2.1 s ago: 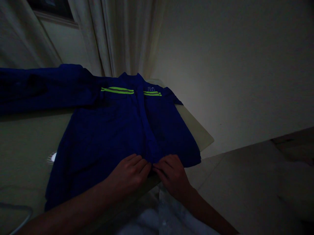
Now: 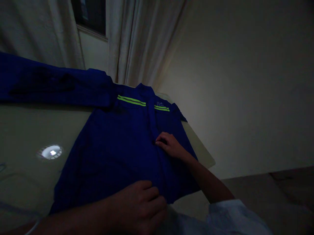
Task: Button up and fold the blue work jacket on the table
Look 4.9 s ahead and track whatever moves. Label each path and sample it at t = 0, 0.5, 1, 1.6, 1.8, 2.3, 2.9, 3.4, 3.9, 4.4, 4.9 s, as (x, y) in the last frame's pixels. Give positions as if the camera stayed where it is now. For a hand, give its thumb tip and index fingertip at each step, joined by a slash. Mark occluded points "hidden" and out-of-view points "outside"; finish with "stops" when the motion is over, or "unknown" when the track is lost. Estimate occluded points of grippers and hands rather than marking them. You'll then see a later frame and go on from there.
blue work jacket with green stripes: (132, 147) (135, 147) (138, 142) (137, 135) (137, 135) (136, 135) (136, 135) (137, 135) (136, 135) (134, 137) (135, 138)
right hand: (156, 142)/(156, 143) (151, 105)/(151, 105) (151, 100)/(155, 99) (146, 100)/(144, 99) (146, 100)/(143, 98) (144, 102)/(143, 99) (146, 101)/(144, 98) (145, 100)/(143, 100) (144, 100)/(141, 102) (143, 100)/(140, 102) (146, 131)/(148, 127)

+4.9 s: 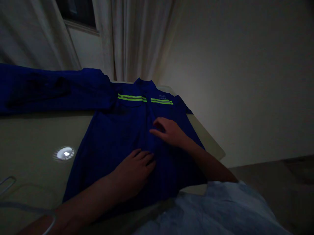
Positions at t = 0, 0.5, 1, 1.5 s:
left hand: (149, 181)/(157, 164) (157, 196)/(166, 188) (158, 196)/(160, 194) (158, 196)/(155, 194)
right hand: (150, 130)/(152, 126) (173, 192)/(176, 183) (171, 204)/(163, 199) (169, 208)/(163, 204)

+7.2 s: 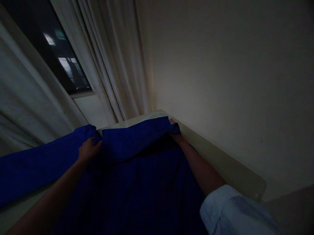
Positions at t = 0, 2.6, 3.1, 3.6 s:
blue work jacket with green stripes: (137, 173) (120, 148) (176, 179) (173, 135)
left hand: (103, 139)/(99, 139) (80, 177)/(78, 178) unknown
right hand: (163, 130)/(169, 119) (168, 146)/(165, 142) (154, 179)/(156, 156) (157, 146)/(153, 139)

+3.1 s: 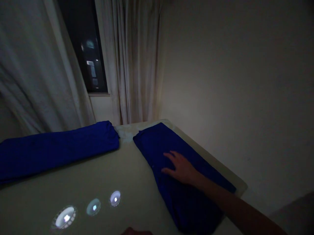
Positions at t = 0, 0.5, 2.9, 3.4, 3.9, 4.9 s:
blue work jacket with green stripes: (181, 168) (178, 139) (166, 125) stops
blue work jacket with green stripes and large white logo: (59, 148) (59, 148) (131, 154) (149, 185) (147, 182) (149, 182)
right hand: (164, 168)/(165, 153) (164, 147)/(160, 141) (193, 135)/(186, 139) (162, 143)/(162, 138) unknown

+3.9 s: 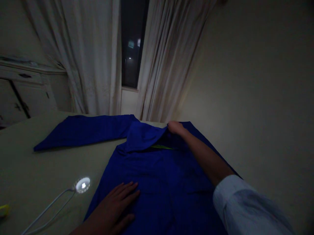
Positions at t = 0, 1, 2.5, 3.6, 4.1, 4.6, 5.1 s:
blue work jacket with green stripes and large white logo: (159, 183) (166, 177) (171, 185) (162, 184) (165, 179) stops
left hand: (130, 215)/(140, 192) (130, 215)/(141, 193) (133, 205)/(140, 194) (163, 153)/(162, 155) (164, 152)/(165, 152) (165, 152)/(165, 153) (166, 152)/(167, 152)

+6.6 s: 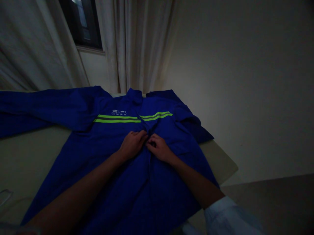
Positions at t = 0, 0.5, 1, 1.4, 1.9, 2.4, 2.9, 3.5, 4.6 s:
left hand: (146, 136)/(147, 137) (148, 137)/(148, 137) (151, 153)/(144, 155) (153, 161)/(144, 166) (154, 156)/(145, 165) (154, 158)/(150, 162) (154, 154)/(145, 163) (155, 158)/(144, 167) (151, 164)/(159, 158)
right hand: (146, 144)/(146, 146) (145, 144)/(149, 143) (149, 183)/(150, 173) (151, 177)/(150, 177) (152, 168)/(152, 170) (150, 168)/(155, 171) (152, 169)/(156, 170) (152, 168)/(157, 170) (151, 144)/(154, 140)

